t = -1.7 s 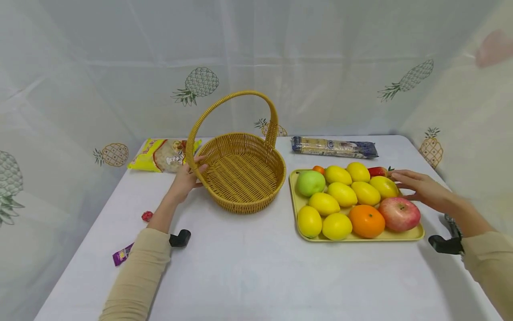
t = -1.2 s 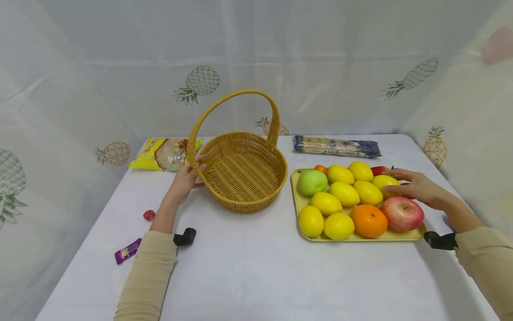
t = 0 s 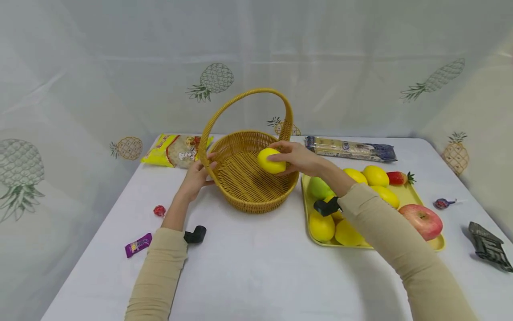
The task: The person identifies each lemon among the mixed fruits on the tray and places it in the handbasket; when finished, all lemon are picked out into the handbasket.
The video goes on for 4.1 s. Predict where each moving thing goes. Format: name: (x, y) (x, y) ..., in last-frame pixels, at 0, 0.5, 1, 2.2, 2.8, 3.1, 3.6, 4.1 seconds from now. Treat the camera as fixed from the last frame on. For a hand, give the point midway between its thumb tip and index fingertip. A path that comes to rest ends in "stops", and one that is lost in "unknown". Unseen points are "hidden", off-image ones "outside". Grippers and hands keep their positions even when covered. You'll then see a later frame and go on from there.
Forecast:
yellow lemon: (272, 160) (236, 180) stops
yellow lemon: (375, 177) (375, 177) (375, 177) (375, 177) (375, 177) (375, 177) (378, 161) (328, 143)
right hand: (270, 153) (231, 175) (231, 180) (371, 132) (380, 164) (374, 173) (376, 155) (328, 136)

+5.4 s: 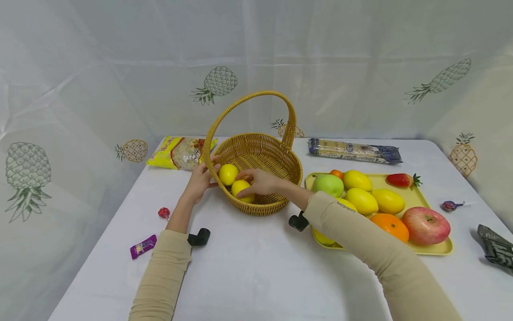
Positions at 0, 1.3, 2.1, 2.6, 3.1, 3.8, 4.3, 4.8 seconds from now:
yellow lemon: (357, 181) (357, 181) (359, 169) (321, 146) (270, 183) (258, 193) stops
right hand: (236, 188) (356, 152) (357, 163) (321, 140) (264, 177) (254, 190) (251, 188) (284, 157)

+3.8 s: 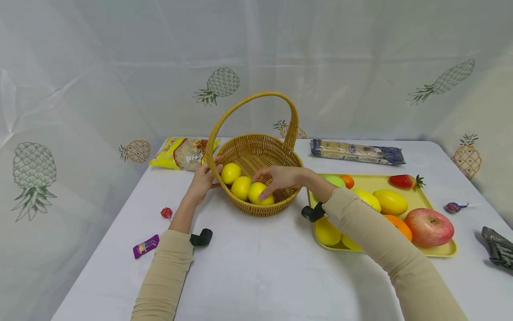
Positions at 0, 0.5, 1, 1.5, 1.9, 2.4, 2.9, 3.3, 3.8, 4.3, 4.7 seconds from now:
yellow lemon: (390, 202) (390, 202) (390, 202) (390, 202) (390, 202) (392, 202) (384, 175) (333, 154) (276, 173) (264, 176) (261, 173)
right hand: (256, 191) (253, 189) (286, 158) (359, 153) (388, 180) (387, 197) (385, 171) (334, 148) (274, 168) (263, 169) (265, 164)

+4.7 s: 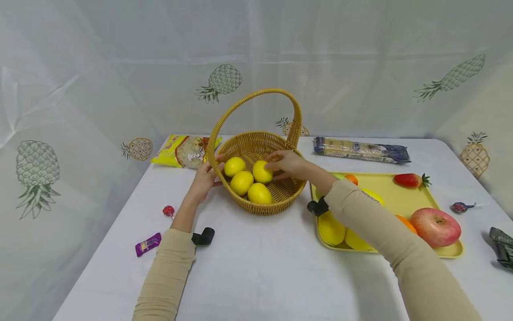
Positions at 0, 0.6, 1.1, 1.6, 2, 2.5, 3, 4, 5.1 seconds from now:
yellow lemon: (373, 197) (373, 197) (373, 197) (368, 199) (372, 188) (322, 158) (279, 168) (265, 173) (265, 173)
right hand: (267, 163) (322, 144) (370, 175) (368, 196) (371, 185) (322, 152) (277, 165) (281, 159) (349, 204)

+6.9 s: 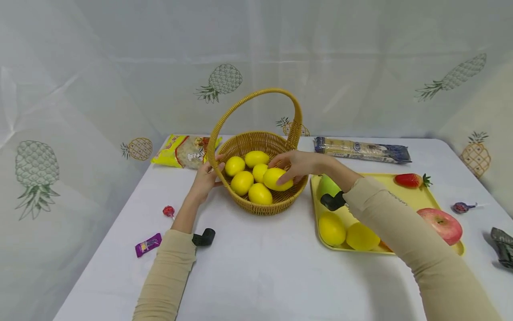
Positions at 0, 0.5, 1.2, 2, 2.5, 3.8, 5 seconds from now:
yellow lemon: (277, 179) (268, 180) stops
yellow lemon: (332, 228) (332, 228) (332, 228) (332, 228) (331, 226) (282, 188) (282, 189)
right hand: (274, 176) (268, 177) (300, 161) (330, 218) (329, 227) (276, 189) (322, 178)

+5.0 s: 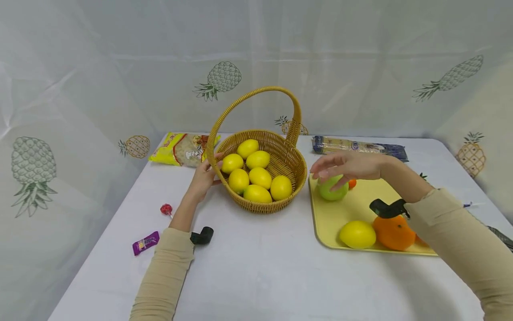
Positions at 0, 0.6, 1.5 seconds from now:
yellow lemon: (358, 235) (358, 234) (301, 162)
right hand: (320, 177) (354, 227) (301, 156)

